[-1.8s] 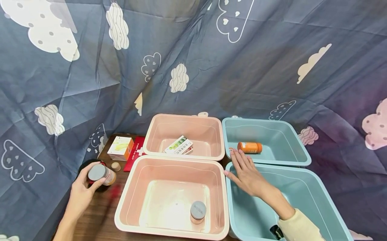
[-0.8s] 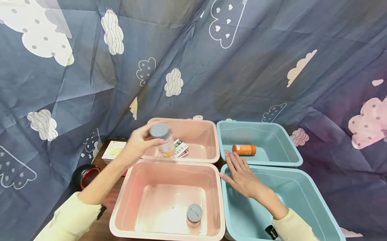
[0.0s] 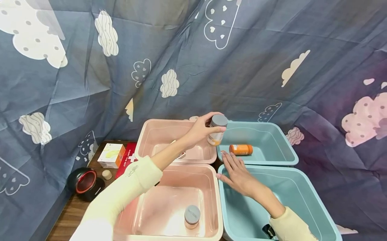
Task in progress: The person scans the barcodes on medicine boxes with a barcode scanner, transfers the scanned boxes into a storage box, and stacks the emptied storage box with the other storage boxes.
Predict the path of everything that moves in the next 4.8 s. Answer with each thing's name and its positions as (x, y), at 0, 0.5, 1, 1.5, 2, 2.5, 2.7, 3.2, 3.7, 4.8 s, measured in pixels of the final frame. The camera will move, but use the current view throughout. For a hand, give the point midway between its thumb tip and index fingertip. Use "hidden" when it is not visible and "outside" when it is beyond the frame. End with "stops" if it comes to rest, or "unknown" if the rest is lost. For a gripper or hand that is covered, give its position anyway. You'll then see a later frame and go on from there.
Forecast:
clear medicine bottle with gray cap: (216, 130) (231, 134) (229, 147) (238, 149) hidden hidden hidden hidden hidden hidden
clear medicine bottle with gray cap: (192, 217) (192, 217) (192, 217) (192, 217) (192, 217) (192, 217) (192, 218) (188, 207) (168, 186) (94, 179)
left hand: (230, 122) (245, 126) (242, 144) (241, 134) (222, 155) (203, 206) (199, 211) (191, 204) (175, 184) (100, 173)

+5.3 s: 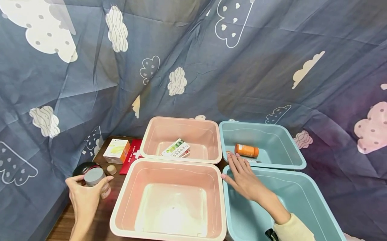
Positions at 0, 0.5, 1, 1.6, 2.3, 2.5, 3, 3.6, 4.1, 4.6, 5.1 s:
clear medicine bottle with gray cap: (98, 182) (107, 180) (108, 170) (169, 128) (235, 130) (239, 136) (239, 151) (237, 155) stops
left hand: (104, 176) (113, 174) (114, 164) (177, 124) (246, 122) (251, 128) (250, 145) (233, 125) (175, 139) (144, 162) (140, 180)

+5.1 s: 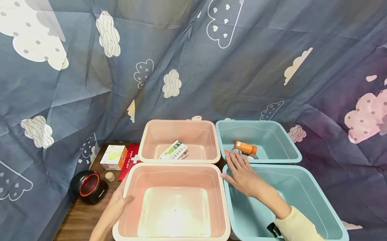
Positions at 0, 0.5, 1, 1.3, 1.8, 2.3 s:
pink plastic storage box: (173, 203) (173, 203) (173, 203) (173, 203) (169, 200) (189, 193)
left hand: (139, 184) (138, 186) (139, 187) (137, 189) (125, 186) (124, 172)
right hand: (230, 165) (224, 180) (225, 177) (223, 191) (224, 174) (251, 155)

